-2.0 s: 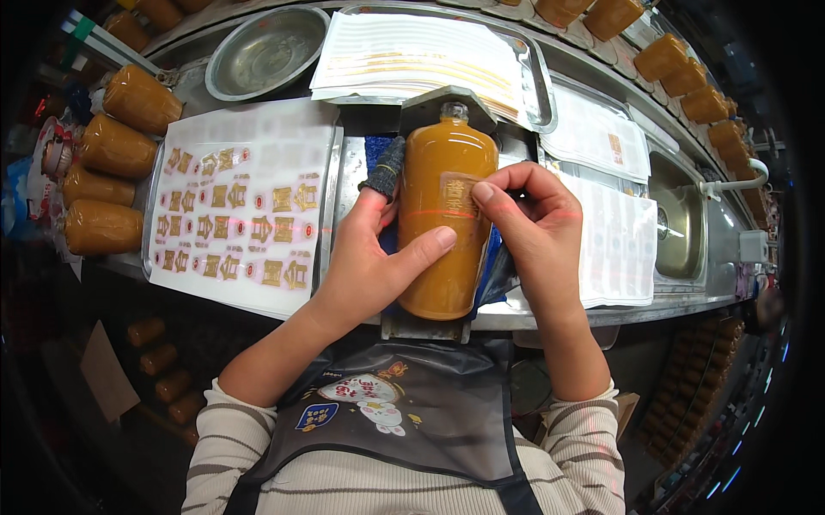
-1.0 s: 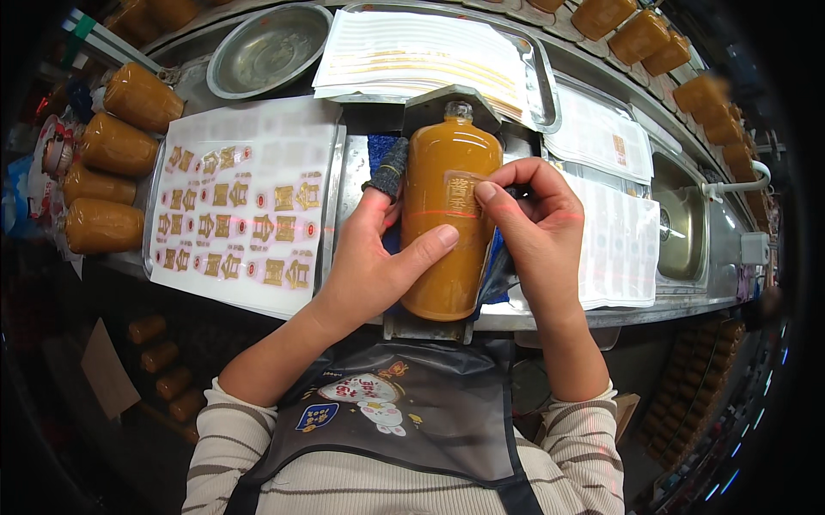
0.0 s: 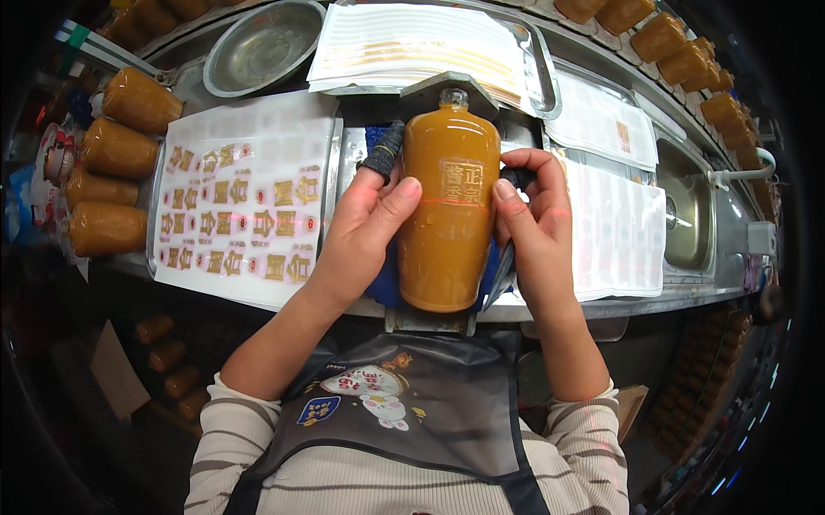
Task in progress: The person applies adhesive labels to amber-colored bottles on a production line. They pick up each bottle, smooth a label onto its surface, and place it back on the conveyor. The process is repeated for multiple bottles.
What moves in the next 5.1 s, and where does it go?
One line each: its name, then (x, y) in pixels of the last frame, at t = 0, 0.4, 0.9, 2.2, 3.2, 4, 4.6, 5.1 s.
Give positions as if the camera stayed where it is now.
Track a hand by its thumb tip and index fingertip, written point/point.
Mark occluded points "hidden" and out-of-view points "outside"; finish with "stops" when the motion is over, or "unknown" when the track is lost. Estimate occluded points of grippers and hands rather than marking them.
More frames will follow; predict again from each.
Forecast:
dark blue scraper card: (501, 273) (505, 281) (490, 280) (490, 278) (529, 207) (410, 318) (454, 295) (544, 118)
left hand: (419, 180)/(424, 156) (428, 191)/(422, 168) (437, 201)/(419, 182) (441, 201)/(418, 171) (458, 223)/(427, 187) (392, 184)/(416, 185) (418, 194)/(420, 174) (375, 158)/(387, 152)
right hand: (494, 185)/(505, 156) (490, 199)/(507, 159) (469, 205)/(506, 159) (472, 191)/(506, 159) (515, 210)/(537, 167) (441, 289)/(432, 278) (478, 275)/(480, 275) (513, 132)/(523, 124)

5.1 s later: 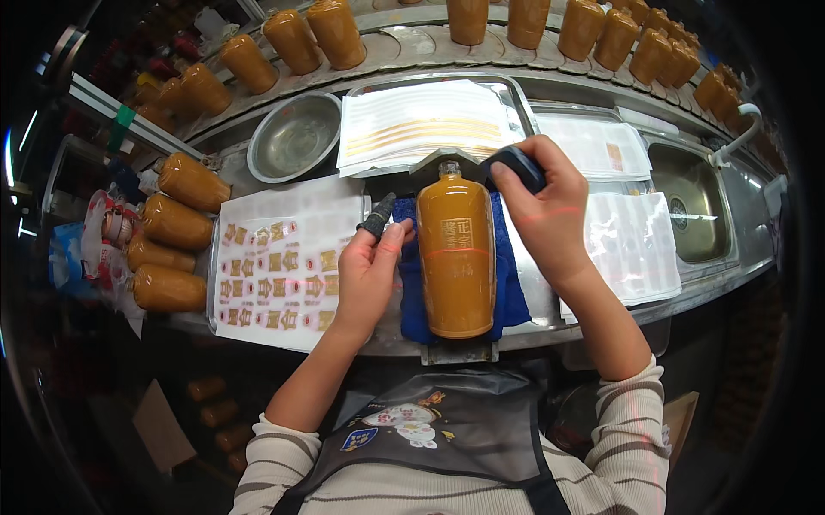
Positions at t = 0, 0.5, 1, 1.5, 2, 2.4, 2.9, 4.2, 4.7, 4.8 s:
amber bottle: (456, 252) (453, 253) (474, 240) (271, 438) (322, 494) (345, 492) (349, 479) outside stops
square gold label: (456, 234) (455, 234) (471, 211) hidden hidden hidden hidden hidden hidden hidden
dark blue scraper card: (513, 167) (489, 319) (463, 322) (444, 323) (431, 324) (426, 333) (410, 320) hidden hidden hidden
left hand: (395, 225)/(406, 219) (427, 165)/(423, 173) (460, 142)/(441, 152) (251, 437)/(243, 437) (313, 501)/(315, 505) (336, 501)/(338, 508) (339, 489)/(337, 489) outside stops
right hand: (492, 185)/(499, 177) (495, 309)/(493, 289) (477, 315)/(498, 245) (385, 374)/(334, 331) (390, 297)/(389, 310) (387, 299)/(407, 323) (379, 306)/(392, 309) (379, 293)/(377, 280) stops

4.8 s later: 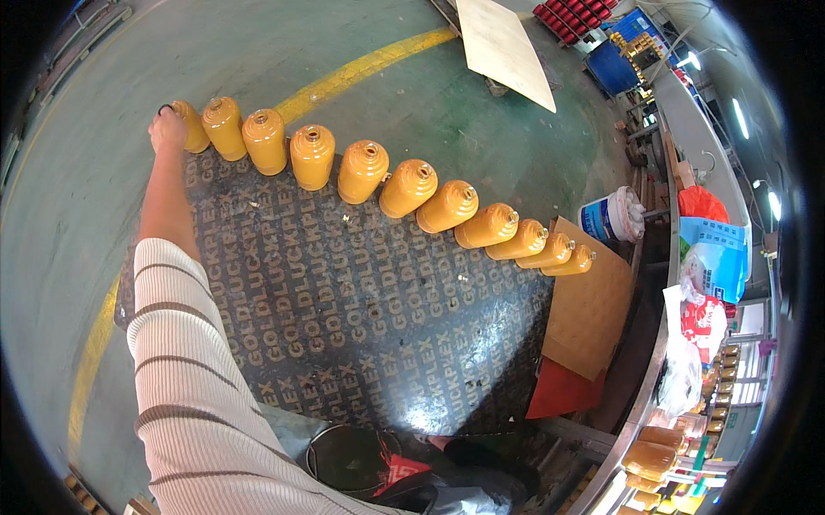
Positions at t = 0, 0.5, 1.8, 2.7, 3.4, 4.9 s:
left hand: (179, 115)/(170, 113) (179, 124)/(171, 119) (654, 454)/(671, 427) (658, 416)/(666, 399) (648, 509)/(667, 501) outside

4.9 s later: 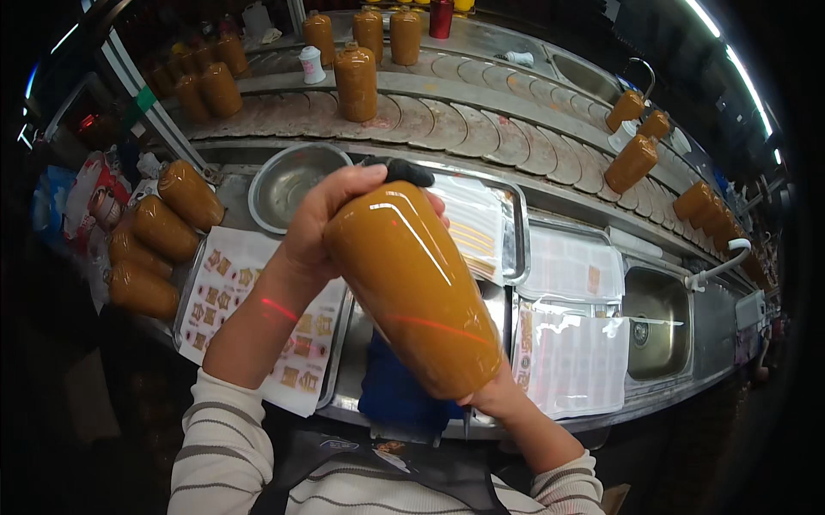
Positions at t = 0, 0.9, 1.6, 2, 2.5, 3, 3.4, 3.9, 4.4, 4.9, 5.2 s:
amber bottle: (415, 286) (441, 378) (421, 330) (425, 336) (444, 346) (460, 347) (463, 336) (467, 332) (466, 332) (465, 334) (459, 338)
long gold label with red mark: (256, 280) (256, 280) (256, 280) (250, 260) (267, 212) (302, 208) (415, 329) (459, 337) stops
left hand: (375, 164)/(427, 187) (486, 335)/(444, 309) (263, 260)/(248, 234) (252, 239)/(253, 231) (267, 193)/(263, 186) (304, 189)/(297, 184) (402, 311)/(396, 287) (462, 300)/(457, 283) (463, 300)/(457, 280) (463, 295)/(455, 284) (451, 291)/(440, 256)
right hand: (439, 383)/(469, 296) (448, 429)/(493, 356) (442, 409)/(492, 334) (448, 415)/(500, 342) (451, 420)/(501, 350) (453, 426)/(493, 354) (471, 423)/(492, 345) (476, 360)/(496, 311) stops

